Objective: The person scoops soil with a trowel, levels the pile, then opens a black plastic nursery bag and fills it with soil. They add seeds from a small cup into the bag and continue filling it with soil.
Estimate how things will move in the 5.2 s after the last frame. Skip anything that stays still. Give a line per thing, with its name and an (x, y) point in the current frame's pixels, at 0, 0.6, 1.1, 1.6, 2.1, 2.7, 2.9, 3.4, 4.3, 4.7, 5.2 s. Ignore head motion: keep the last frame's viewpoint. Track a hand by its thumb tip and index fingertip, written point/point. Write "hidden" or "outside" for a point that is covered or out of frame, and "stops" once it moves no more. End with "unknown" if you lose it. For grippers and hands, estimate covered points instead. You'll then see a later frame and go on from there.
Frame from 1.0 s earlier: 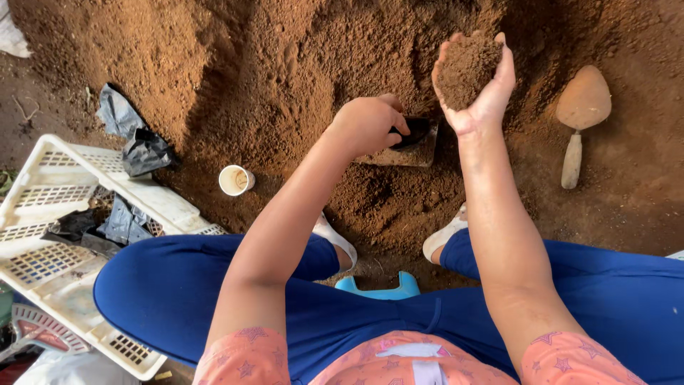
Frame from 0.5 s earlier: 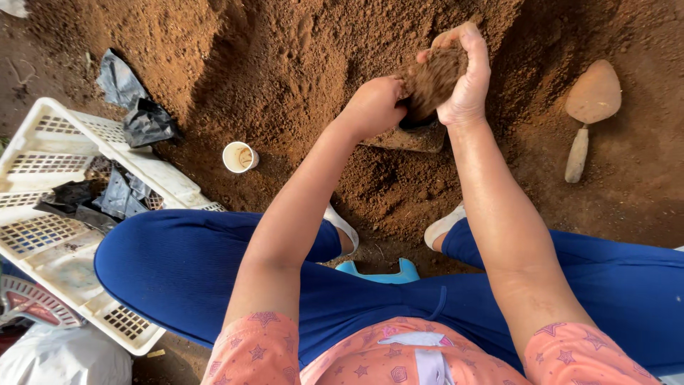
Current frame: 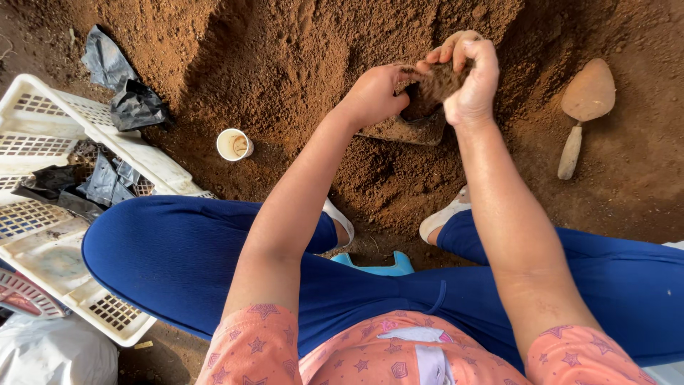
left hand: (404, 99)/(416, 79) (422, 84)/(423, 75) (419, 76)/(417, 70) (406, 94)/(405, 93) (405, 111)/(402, 124) (408, 106)/(416, 127) (421, 111)/(432, 126) (418, 114)/(424, 129) (400, 99)/(392, 111) (390, 100)/(384, 111) (398, 100)/(395, 94)
right hand: (468, 44)/(463, 63) (445, 125)/(445, 100) (435, 135)/(445, 108) (421, 139)/(429, 118) (428, 145)/(417, 114) (437, 131)/(422, 103) (454, 122)/(436, 105) (436, 132)/(432, 126) (441, 98)/(446, 117) (427, 95)/(434, 114) (440, 32)/(436, 29)

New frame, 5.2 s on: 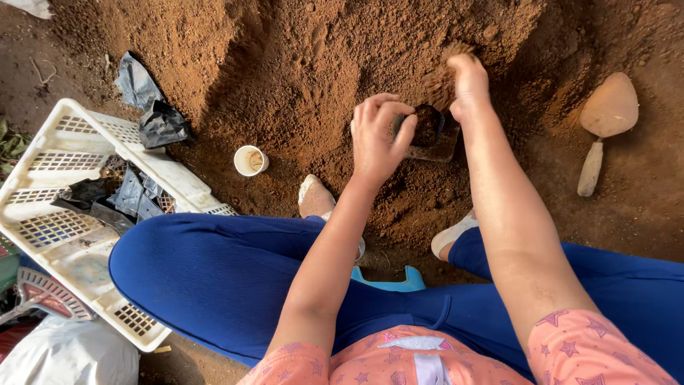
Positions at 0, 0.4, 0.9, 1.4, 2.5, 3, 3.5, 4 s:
black plastic nursery bag: (423, 124) (421, 126) (411, 136) (420, 133) stops
left hand: (408, 120)/(405, 113) (407, 130)/(411, 110) (403, 113)/(394, 116) (410, 121)/(393, 124) (392, 115)/(394, 130) (385, 91)/(387, 103) outside (606, 187)/(596, 182)
right hand: (450, 51)/(448, 48) (453, 59)/(445, 78) (422, 116)/(426, 126) (437, 117)/(447, 134) (454, 109)/(431, 96) (493, 117)/(495, 107) outside (638, 296)/(676, 306)

